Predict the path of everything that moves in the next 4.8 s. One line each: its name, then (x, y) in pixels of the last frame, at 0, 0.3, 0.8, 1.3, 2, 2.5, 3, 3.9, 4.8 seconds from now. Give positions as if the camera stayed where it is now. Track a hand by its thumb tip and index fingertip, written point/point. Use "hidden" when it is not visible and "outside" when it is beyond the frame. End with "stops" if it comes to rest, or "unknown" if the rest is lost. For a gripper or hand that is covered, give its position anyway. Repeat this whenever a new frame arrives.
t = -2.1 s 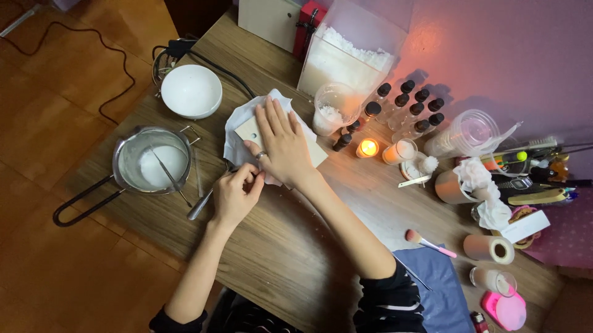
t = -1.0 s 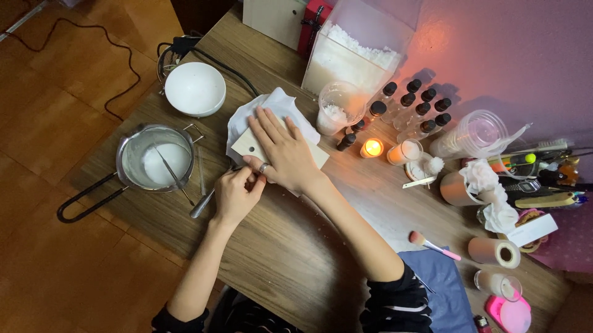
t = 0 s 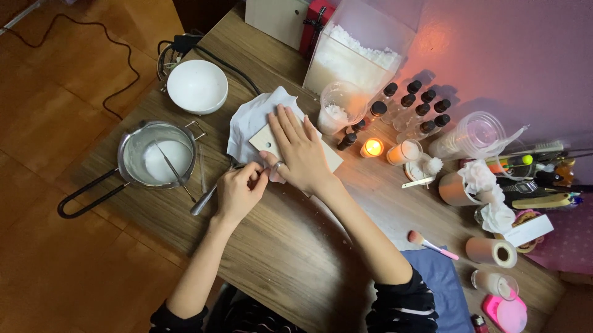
pale wooden board with two holes: (296, 154) (294, 151) (286, 126) (286, 113) (257, 113) (254, 128) (268, 153) (286, 150) (281, 145)
left hand: (267, 171)/(262, 176) (266, 171)/(262, 176) (266, 170)/(262, 175) (266, 170)/(261, 176) (265, 172)/(262, 176) (265, 172)/(258, 180) (262, 177)/(253, 182) (267, 185)/(262, 189) (277, 193)/(260, 202)
right hand: (260, 154)/(269, 114) (259, 151)/(268, 112) (255, 119)/(263, 87) (254, 102)/(266, 73) (221, 102)/(235, 72) (213, 132)/(232, 87) (232, 165)/(244, 113) (309, 124)/(300, 122) (282, 161)/(302, 113)

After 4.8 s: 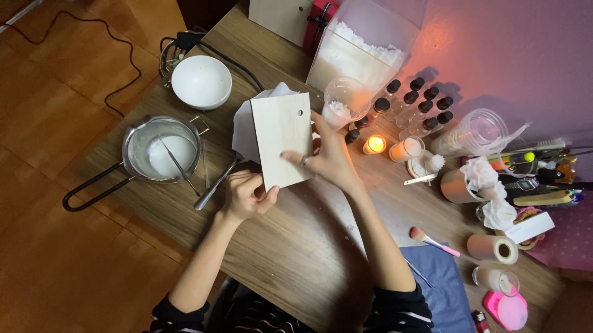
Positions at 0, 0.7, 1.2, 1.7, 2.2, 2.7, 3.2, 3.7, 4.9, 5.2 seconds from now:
pale wooden board with two holes: (283, 140) (288, 134) (286, 136) (286, 137) (287, 138) (287, 142) (292, 129) stops
left hand: (278, 187)/(261, 196) (279, 179)/(266, 192) (279, 177)/(264, 188) (283, 180)/(264, 189) (275, 180)/(264, 184) (275, 181)/(259, 179) (278, 172)/(261, 179) (272, 172)/(264, 178) (274, 173)/(264, 178) (274, 180)/(263, 182)
right hand: (283, 155)/(304, 107) (279, 173)/(320, 106) (290, 145)/(305, 116) (269, 161)/(279, 123) (258, 165)/(269, 120) (269, 170)/(275, 119) (302, 167)/(302, 145) (325, 166)/(322, 157) (297, 145)/(293, 139) (294, 137)/(294, 124)

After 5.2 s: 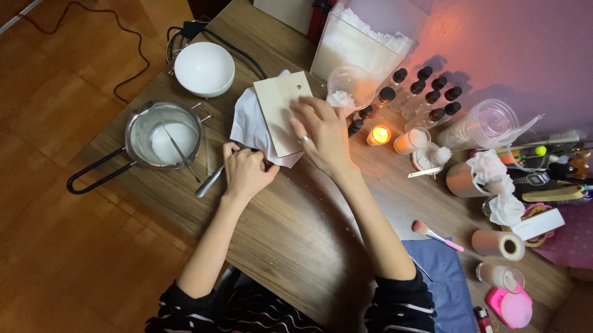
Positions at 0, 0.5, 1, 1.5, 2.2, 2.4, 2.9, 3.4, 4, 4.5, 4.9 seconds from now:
pale wooden board with two holes: (288, 113) (290, 113) (300, 132) (290, 112) (300, 135) (294, 130) (289, 121) (290, 115) (293, 118) (287, 126) (299, 133)
left hand: (274, 166)/(262, 167) (253, 161)/(255, 161) (263, 149)/(256, 125) (266, 151)/(257, 126) (262, 150)/(253, 133) (260, 150)/(250, 128) (261, 149)/(253, 124) (261, 149)/(251, 124) stops
right hand: (292, 120)/(292, 107) (256, 128)/(265, 93) (274, 148)/(275, 113) (261, 129)/(264, 93) (287, 164)/(273, 121) (272, 153)/(265, 113) (267, 137)/(285, 88) (268, 132)/(284, 77) (279, 135)/(279, 82) (274, 150)/(273, 101) (290, 154)/(289, 105)

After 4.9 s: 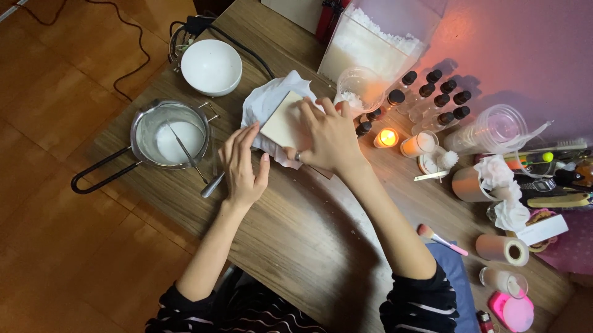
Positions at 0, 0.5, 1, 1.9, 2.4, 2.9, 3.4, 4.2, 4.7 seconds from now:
pale wooden board with two holes: (308, 134) (296, 109) (291, 121) (315, 130) (307, 117) (298, 102) (302, 116) (285, 106) (282, 100)
left hand: (268, 154)/(258, 127) (267, 152)/(257, 127) (267, 151)/(256, 123) (291, 161)/(282, 126) (279, 154)/(269, 127) (277, 154)/(269, 131) (275, 153)/(268, 132) (273, 152)/(266, 131) (277, 157)/(278, 143)
right hand: (299, 155)/(300, 106) (277, 126)/(291, 82) (280, 146)/(279, 94) (306, 142)/(309, 101) (289, 129)/(292, 89) (269, 107)/(286, 72) (281, 129)/(288, 89) (258, 115)/(272, 78) (250, 104)/(274, 64)

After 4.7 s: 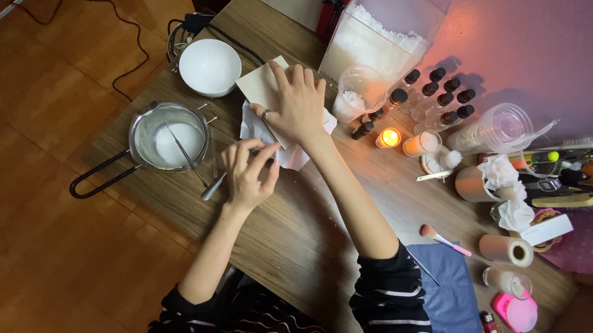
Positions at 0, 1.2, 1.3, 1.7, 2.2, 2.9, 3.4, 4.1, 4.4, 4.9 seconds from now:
pale wooden board with two holes: (282, 101) (278, 85) (278, 82) (277, 86) (270, 113) (257, 96) (281, 86) (292, 111) (277, 117) (252, 110)
left hand: (277, 160)/(278, 146) (277, 157)/(277, 143) (276, 156)/(277, 143) (277, 156)/(277, 145) (269, 159)/(271, 157) (273, 166)/(276, 163) stops
right hand: (249, 105)/(273, 64) (252, 93)/(266, 54) (253, 89)/(266, 51) (250, 95)/(263, 53) (243, 133)/(255, 86) (227, 113)/(240, 66) (253, 100)/(266, 55) (262, 129)/(275, 84) (249, 138)/(263, 86) (224, 136)/(236, 76)

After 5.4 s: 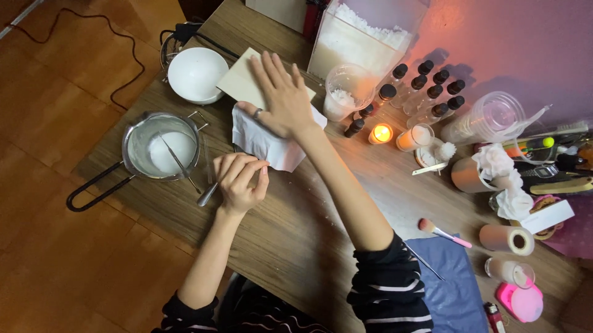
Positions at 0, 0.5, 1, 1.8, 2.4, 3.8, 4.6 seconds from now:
pale wooden board with two holes: (265, 92) (288, 119) (317, 173) (329, 177) (315, 161) (318, 145) (299, 165)
left hand: (265, 167)/(269, 165) (267, 168)/(269, 167) (258, 169)/(263, 164) (272, 199)/(273, 174) (285, 216)/(291, 193) (272, 178)/(269, 158) (294, 225)/(266, 152)
right hand: (238, 104)/(251, 57) (260, 139)/(273, 87) (305, 209)/(305, 138) (366, 152)/(321, 144) (339, 159)/(325, 134) (368, 146)/(329, 133) (296, 223)/(294, 138)

